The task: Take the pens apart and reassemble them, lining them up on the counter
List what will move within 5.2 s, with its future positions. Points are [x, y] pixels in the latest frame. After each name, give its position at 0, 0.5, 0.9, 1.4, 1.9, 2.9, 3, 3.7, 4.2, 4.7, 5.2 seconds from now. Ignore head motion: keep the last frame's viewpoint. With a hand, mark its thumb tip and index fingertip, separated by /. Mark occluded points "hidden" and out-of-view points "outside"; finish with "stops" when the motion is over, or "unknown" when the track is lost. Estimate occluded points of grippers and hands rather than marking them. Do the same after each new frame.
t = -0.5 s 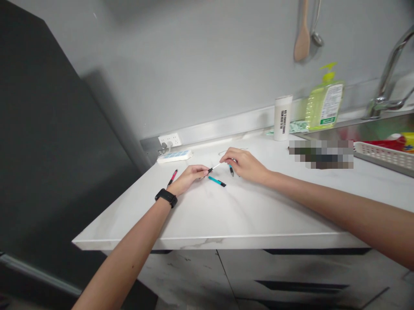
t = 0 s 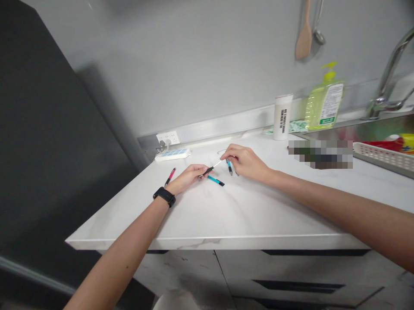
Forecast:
teal pen barrel: [215, 181] [215, 181] [214, 180] [221, 164] [221, 163] [225, 158] stops
black pen grip with tip: [208, 171] [212, 174] [200, 167] [195, 169] [197, 169] [215, 168] [215, 167] [214, 167] [214, 166] [217, 171] [218, 170]
white pen ink refill: [217, 164] [218, 168] [206, 161] [202, 164] [205, 166] hidden hidden hidden hidden hidden hidden
left hand: [209, 170]/[213, 174] [212, 174]/[213, 178] [202, 170]/[201, 169] [195, 172]/[197, 171] [198, 172]/[200, 171] [216, 171]/[216, 170] [215, 171]/[216, 170] [214, 175]/[215, 170] [212, 173]/[213, 169] [218, 180]/[218, 175] [219, 179]/[219, 174]
right hand: [231, 158]/[220, 162] [224, 165]/[215, 163] [220, 182]/[217, 180] [231, 166]/[225, 165] [232, 164]/[226, 164] [230, 151]/[233, 143] [230, 151]/[233, 143] [231, 149]/[235, 141] [230, 149]/[234, 141] [228, 146]/[228, 143] [227, 147]/[226, 142]

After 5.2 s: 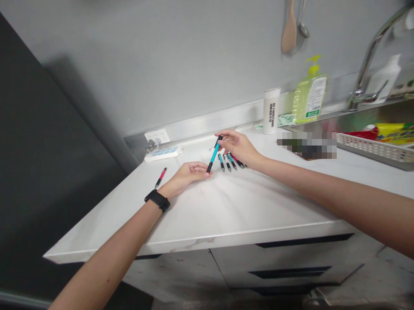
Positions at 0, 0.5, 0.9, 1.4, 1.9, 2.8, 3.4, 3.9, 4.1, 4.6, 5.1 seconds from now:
black pen grip with tip: [210, 167] [210, 168] [210, 169] [212, 170] [211, 169] [220, 165] stops
left hand: [210, 176]/[211, 171] [210, 177]/[214, 174] [209, 177]/[213, 173] [211, 179]/[214, 175] [211, 179]/[213, 173] [222, 174]/[223, 172] stops
right hand: [217, 143]/[216, 139] [220, 144]/[219, 138] [218, 145]/[216, 139] [219, 143]/[219, 138] [215, 147]/[217, 141] [217, 140]/[214, 139] [215, 146]/[215, 141] [216, 147]/[217, 150] [216, 150]/[218, 153] stops

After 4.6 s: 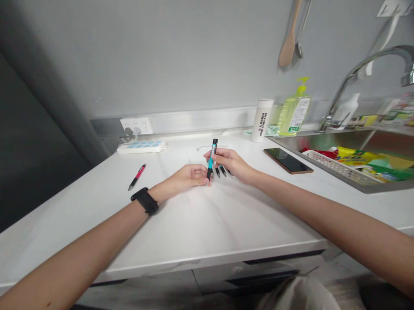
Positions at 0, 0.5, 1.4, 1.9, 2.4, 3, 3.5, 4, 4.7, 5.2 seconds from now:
teal pen barrel: [212, 157] [215, 155] [214, 153] [215, 155] [211, 153] [216, 162] [206, 170] [203, 170] [211, 173] [225, 176]
black pen grip with tip: [209, 174] [209, 173] [208, 168] [207, 168] [204, 168] [206, 177] [190, 170] [184, 175] [200, 175] [235, 186]
left hand: [212, 183]/[208, 179] [211, 183]/[210, 178] [210, 178]/[206, 172] [207, 176]/[204, 172] [207, 177]/[204, 174] [181, 165]/[189, 165] [176, 173]/[180, 172] stops
right hand: [209, 156]/[208, 160] [208, 155]/[209, 159] [212, 152]/[211, 156] [211, 152]/[215, 156] [210, 153]/[210, 149] [215, 152]/[215, 157] [215, 168]/[213, 163] [215, 166]/[212, 162] [216, 173]/[212, 167] [215, 169]/[209, 163]

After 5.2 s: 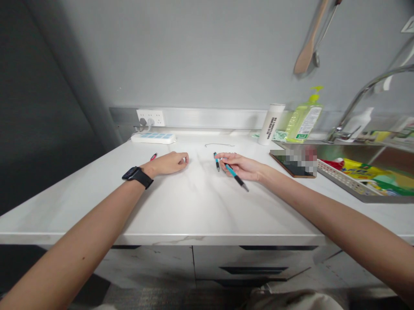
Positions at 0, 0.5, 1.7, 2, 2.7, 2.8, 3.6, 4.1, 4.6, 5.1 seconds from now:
teal pen barrel: [231, 171] [224, 169] [221, 170] [215, 165] [217, 169] [210, 162] [216, 159] [213, 164] stops
black pen grip with tip: [239, 181] [222, 170] [218, 181] [205, 169] [207, 175] [195, 157] [204, 147] [197, 164] [199, 172] [196, 168]
right hand: [222, 163]/[217, 157] [222, 163]/[216, 159] [221, 163]/[217, 158] [222, 163]/[217, 157] [223, 166]/[217, 157] [223, 167]/[217, 158] [224, 173]/[221, 162] [222, 164]/[220, 158] stops

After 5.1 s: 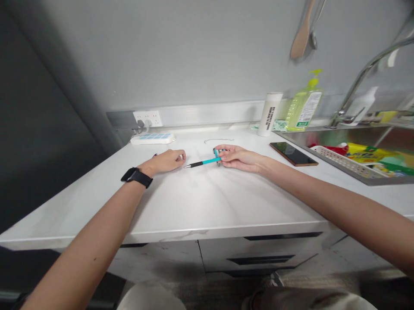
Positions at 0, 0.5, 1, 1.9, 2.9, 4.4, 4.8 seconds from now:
teal pen barrel: [211, 161] [221, 163] [234, 169] [215, 161] [224, 163] [243, 162] [244, 166]
black pen grip with tip: [196, 164] [219, 174] [245, 182] [201, 161] [216, 167] [261, 159] [264, 172]
right hand: [222, 158]/[217, 150] [222, 156]/[218, 150] [223, 159]/[217, 152] [224, 161]/[217, 152] [219, 159]/[215, 154] [221, 160]/[217, 157] [218, 157]/[218, 160]

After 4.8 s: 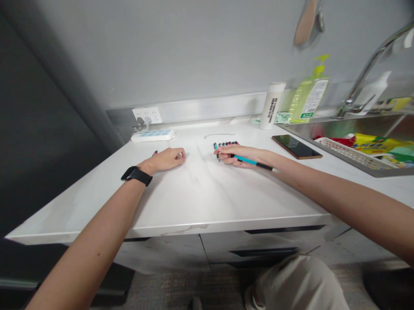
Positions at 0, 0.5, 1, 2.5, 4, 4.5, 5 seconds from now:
teal pen barrel: [245, 160] [217, 151] [209, 157] [222, 161] [223, 153] [226, 156] [212, 152]
black pen grip with tip: [265, 166] [208, 152] [192, 159] [214, 168] [219, 158] [217, 165] [199, 155]
left hand: [184, 160]/[185, 161] [185, 160]/[185, 160] [184, 160]/[185, 160] [184, 160]/[185, 161] [184, 160]/[185, 161] [184, 160]/[185, 161] [197, 152]/[197, 155]
right hand: [218, 153]/[217, 155] [219, 151]/[218, 150] [221, 159]/[215, 153] [228, 159]/[220, 150] [226, 150]/[221, 142] [231, 158]/[228, 146] [223, 152]/[225, 147]

